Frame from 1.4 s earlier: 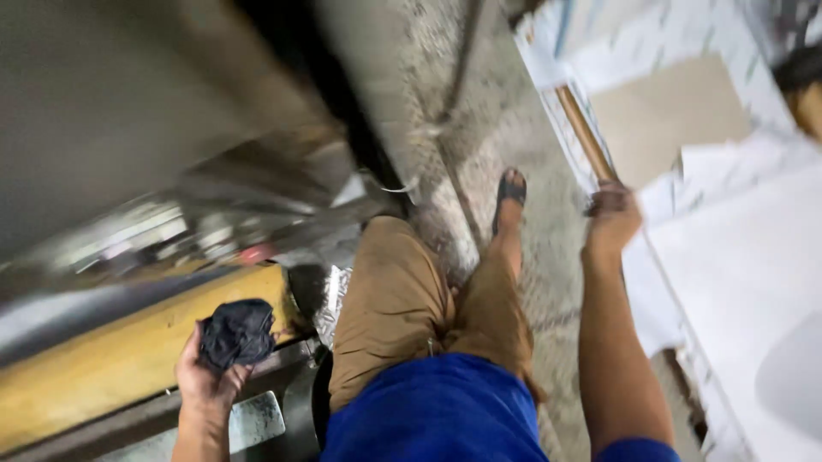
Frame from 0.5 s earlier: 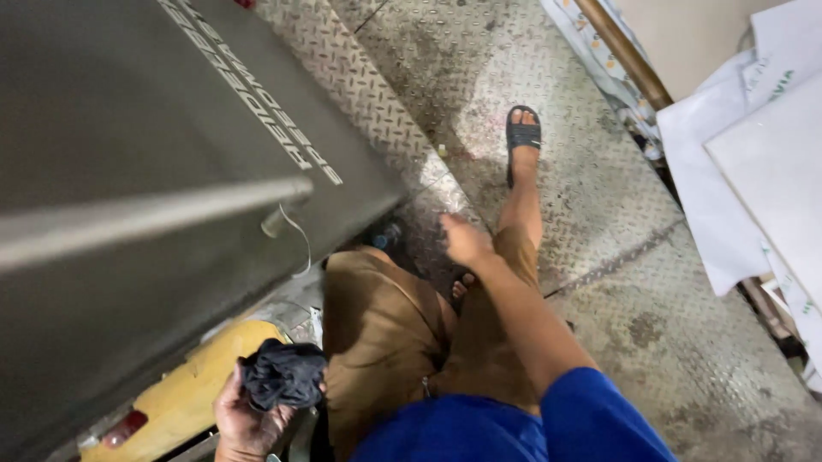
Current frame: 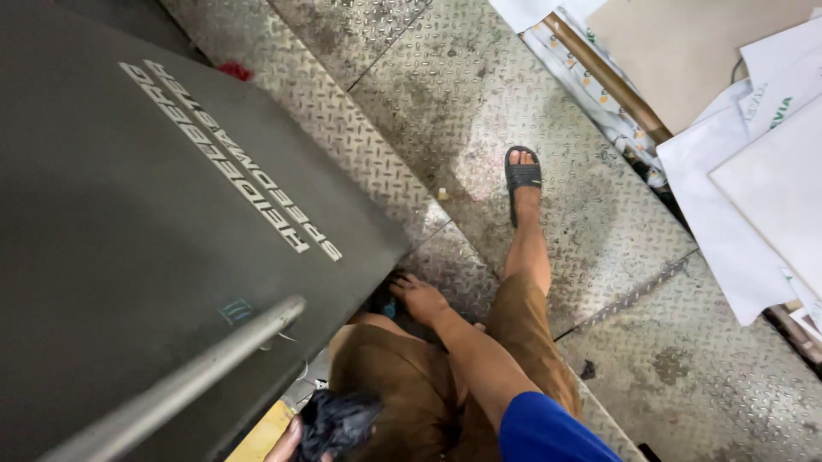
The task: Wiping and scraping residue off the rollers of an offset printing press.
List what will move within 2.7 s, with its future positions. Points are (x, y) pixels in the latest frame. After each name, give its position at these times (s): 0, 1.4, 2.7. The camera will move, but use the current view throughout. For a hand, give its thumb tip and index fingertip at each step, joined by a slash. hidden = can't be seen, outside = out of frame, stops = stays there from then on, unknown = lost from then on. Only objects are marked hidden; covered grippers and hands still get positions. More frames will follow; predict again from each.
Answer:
black cloth rag: (337, 421) (415, 222) (411, 284)
plastic bottle with blue cap: (385, 303) (480, 356) hidden
left hand: (303, 418)/(337, 407) (377, 212)/(413, 201) (374, 268)/(408, 261)
right hand: (408, 302)/(391, 285) (455, 312)/(464, 312) (405, 289)/(402, 276)

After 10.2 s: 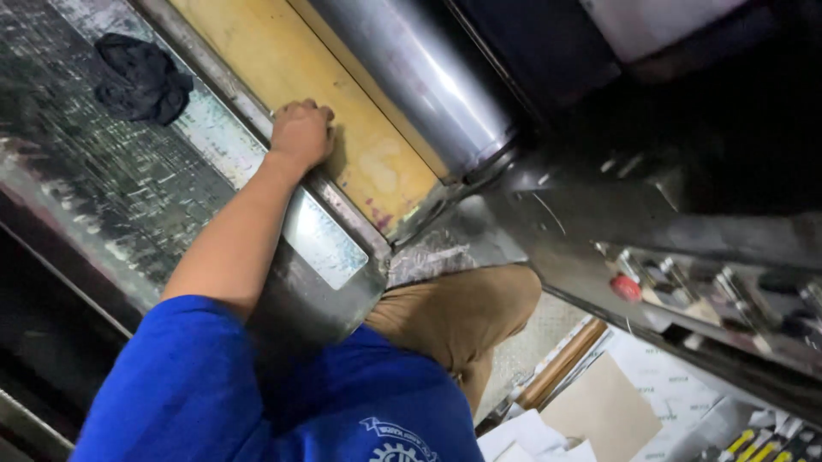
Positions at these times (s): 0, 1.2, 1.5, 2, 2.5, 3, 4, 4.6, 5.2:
small metal scraper blade: (444, 254) (434, 233) (410, 183) (421, 143) (428, 118) (407, 30) (406, 16) (387, 19) (374, 35)
left hand: (338, 127)/(331, 115) (267, 59)/(257, 51) (288, 68)/(290, 66) (408, 148)/(415, 152) (411, 121)/(411, 121) (284, 38)/(259, 50) (261, 60)/(237, 92) (258, 64)/(239, 89) (256, 66)/(237, 90)
right hand: (615, 286)/(617, 262) (439, 242)/(437, 233) (414, 182)/(417, 183) (426, 139)/(422, 139) (429, 126)/(426, 117) (413, 40)/(416, 30) (412, 39)/outside (403, 42)/(391, 3) (392, 58)/(377, 22)

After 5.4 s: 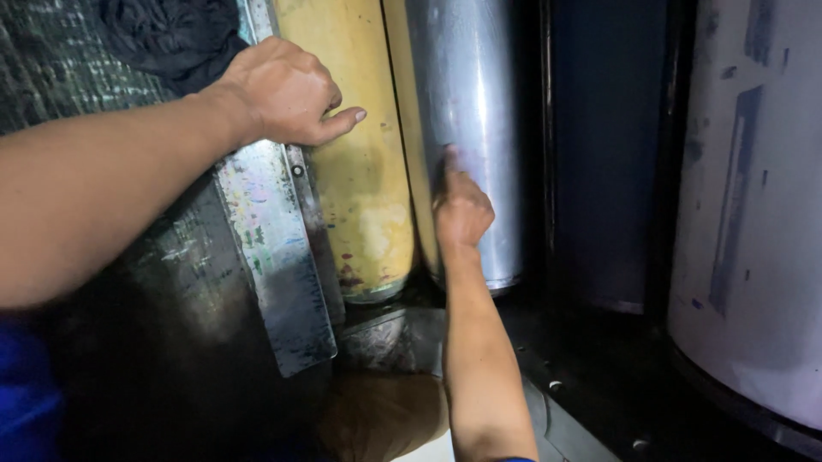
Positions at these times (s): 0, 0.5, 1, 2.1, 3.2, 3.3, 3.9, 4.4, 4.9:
small metal scraper blade: (448, 159) (466, 156) (458, 161) (472, 198) (478, 158) (484, 184) (484, 164) stops
right hand: (454, 179)/(459, 148) (458, 185)/(467, 148) (462, 182)/(469, 147) (459, 195)/(501, 180) (465, 174)/(501, 154) (472, 181)/(511, 164) (468, 169)/(508, 152) (466, 171)/(505, 149) (469, 164)/(507, 142)

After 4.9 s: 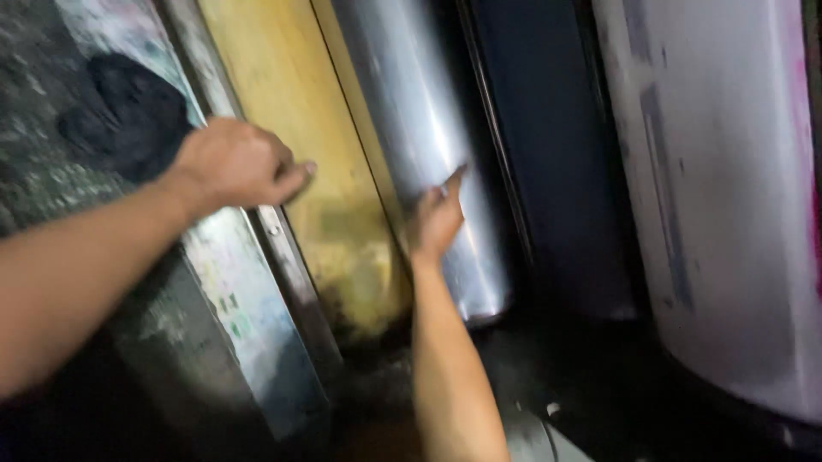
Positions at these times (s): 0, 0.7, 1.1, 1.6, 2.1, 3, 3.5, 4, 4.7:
small metal scraper blade: (448, 184) (443, 196) (432, 183) (437, 190) (441, 219) (452, 219) (453, 238) (447, 229) (479, 218)
right hand: (434, 189)/(466, 162) (428, 199)/(459, 175) (419, 193)/(450, 165) (418, 197)/(451, 170) (430, 228)/(471, 209) (440, 236)/(470, 217) (439, 233)/(475, 216) (433, 228)/(454, 211) (470, 239)/(486, 213)

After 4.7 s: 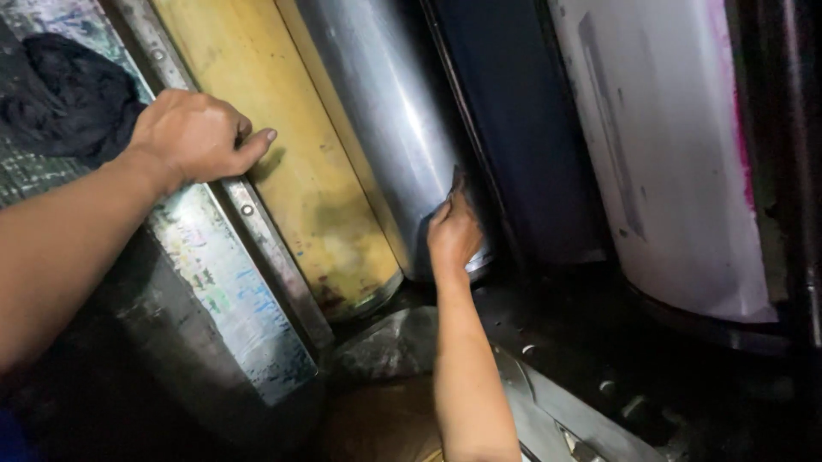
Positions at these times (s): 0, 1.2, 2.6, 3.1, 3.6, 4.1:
small metal scraper blade: (455, 184) (446, 196) (410, 196) (417, 206) (419, 185) (428, 188)
right hand: (448, 206)/(461, 178) (438, 210)/(458, 176) (414, 220)/(422, 184) (412, 227)/(424, 189) (424, 211)/(439, 173) (422, 203)/(432, 166)

